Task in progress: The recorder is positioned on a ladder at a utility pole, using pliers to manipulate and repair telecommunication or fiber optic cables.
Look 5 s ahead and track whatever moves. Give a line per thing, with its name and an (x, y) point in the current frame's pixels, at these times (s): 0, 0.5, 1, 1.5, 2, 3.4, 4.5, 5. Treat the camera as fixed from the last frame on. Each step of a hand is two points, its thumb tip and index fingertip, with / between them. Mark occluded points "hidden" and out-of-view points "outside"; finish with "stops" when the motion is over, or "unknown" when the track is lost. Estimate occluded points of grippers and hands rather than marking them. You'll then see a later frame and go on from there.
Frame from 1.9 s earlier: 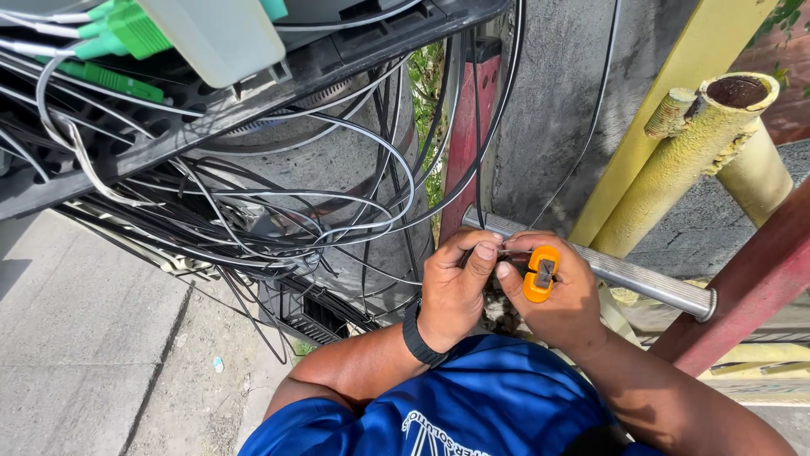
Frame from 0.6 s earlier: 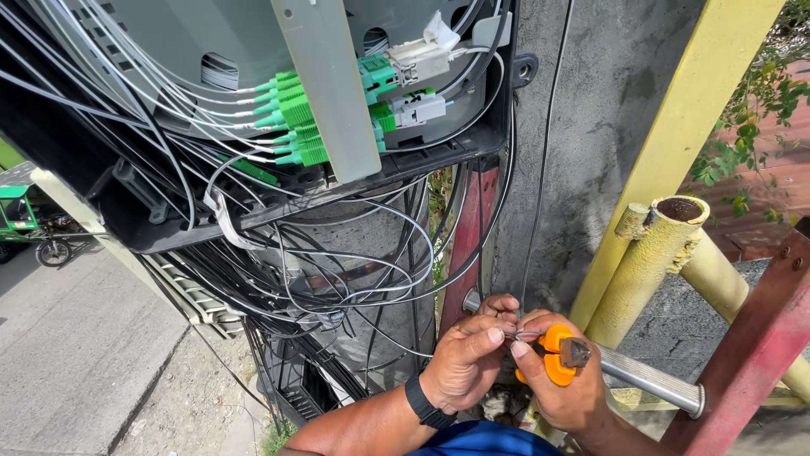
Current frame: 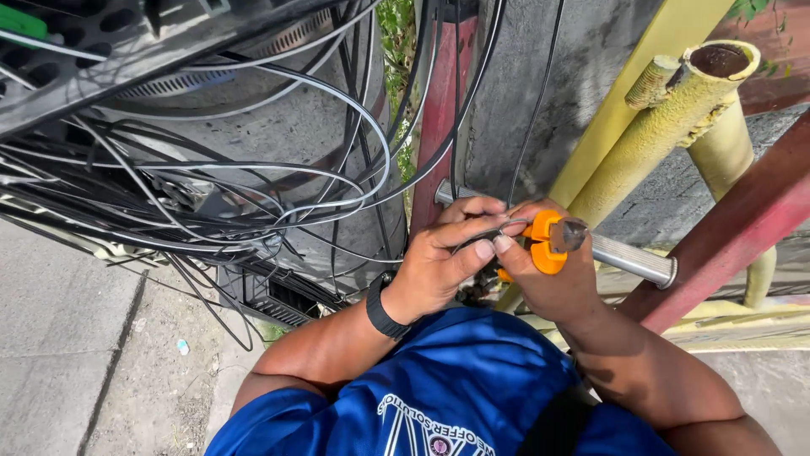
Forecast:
orange-handled cutting pliers: (547, 242) (600, 246) (548, 292) (561, 237) (563, 237) (583, 206) (563, 166) (550, 169)
thin black fiber optic cable: (496, 231) (496, 206) (497, 202) (489, 222) (489, 229) (484, 220) (497, 229) (505, 231)
left hand: (488, 251)/(503, 228) (474, 214)/(485, 203) (492, 215)/(496, 204) (498, 229)/(499, 217) (502, 235)/(503, 223) (486, 230)/(489, 228) (502, 249)/(505, 251) (515, 263)/(518, 254)
right hand: (499, 241)/(512, 227) (550, 241)/(565, 208) (522, 315)/(516, 293) (569, 268)/(555, 235) (589, 269)/(576, 231) (566, 251)/(577, 208) (524, 218)/(517, 193) (517, 234)/(509, 217)

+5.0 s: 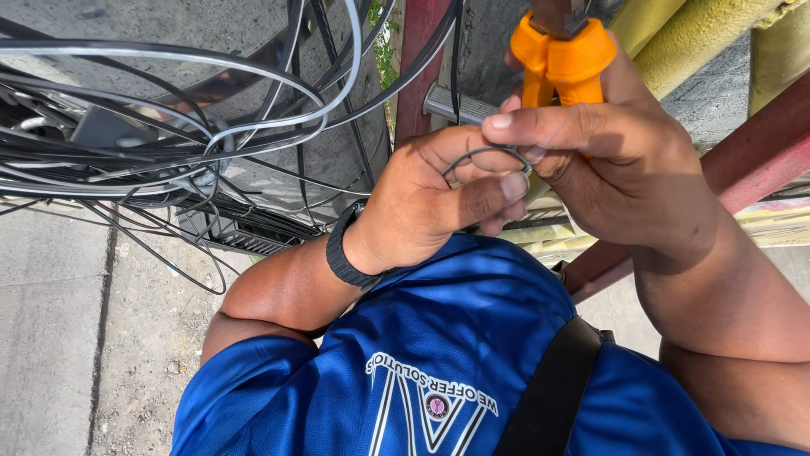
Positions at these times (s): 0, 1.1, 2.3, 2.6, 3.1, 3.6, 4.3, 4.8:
orange-handled cutting pliers: (561, 53) (583, 184) (538, 233) (544, 214) (544, 217) (543, 211) (545, 210) (548, 202)
thin black fiber optic cable: (496, 149) (492, 166) (490, 181) (498, 197) (512, 202) (505, 186) (505, 191) (506, 182)
left hand: (509, 189)/(513, 177) (472, 139)/(466, 123) (482, 170)/(481, 165) (483, 179)/(494, 181) (487, 198)/(507, 186) (467, 190)/(496, 172) (472, 198)/(497, 180) (490, 195)/(499, 175)
right hand: (513, 152)/(503, 130) (565, 249)/(615, 147) (528, 270)/(532, 233) (529, 241)/(525, 209) (528, 238)/(526, 214) (533, 241)/(530, 201) (540, 247)/(527, 210) (556, 241)/(533, 216)

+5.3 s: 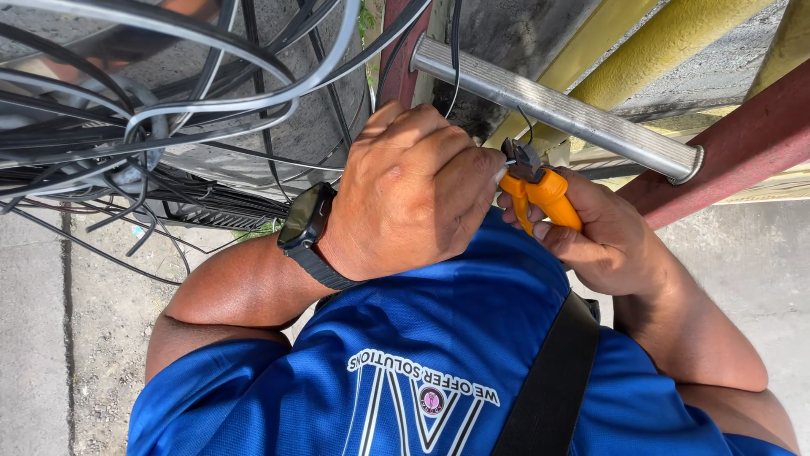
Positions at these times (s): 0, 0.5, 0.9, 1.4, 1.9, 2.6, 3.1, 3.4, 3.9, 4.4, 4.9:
orange-handled cutting pliers: (537, 186) (536, 191) (552, 163) (533, 187) (543, 190) outside outside (791, 46) (791, 46) hidden hidden
thin black fiber optic cable: (505, 163) (505, 169) (506, 157) (495, 147) (489, 137) (489, 157) (477, 146) (478, 152) (481, 164) (511, 148) (500, 163)
left hand: (493, 184)/(496, 160) (492, 188)/(497, 159) (494, 176)/(499, 160) (487, 163)/(480, 157) (493, 150)/(487, 126) (485, 166)/(490, 146) (478, 157)/(480, 137) (484, 162)/(487, 141) (493, 173)/(492, 151) (496, 154)/(507, 144) (486, 193)/(503, 166)
right hand: (548, 226)/(514, 193) (539, 227)/(521, 209) (547, 210)/(536, 191) (528, 230)/(510, 179) (530, 225)/(519, 197) outside (777, 70)/(777, 27) (572, 198)/(579, 166) (571, 364)/(552, 320) (485, 268)/(452, 254) (498, 262)/(489, 205)

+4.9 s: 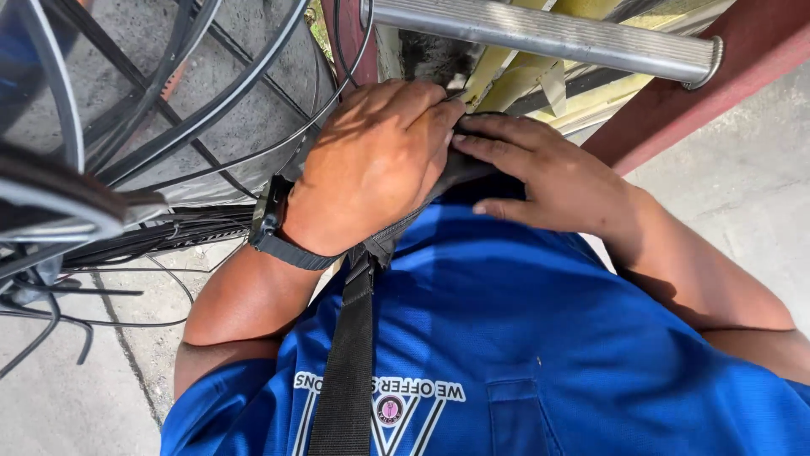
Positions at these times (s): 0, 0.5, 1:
thin black fiber optic cable: (449, 101) (445, 172) (432, 88)
left hand: (442, 140)/(454, 104) (448, 207)/(436, 193) (429, 132)/(432, 96)
right hand: (479, 209)/(457, 150) (547, 108)/(521, 87) (541, 160)/(551, 128)

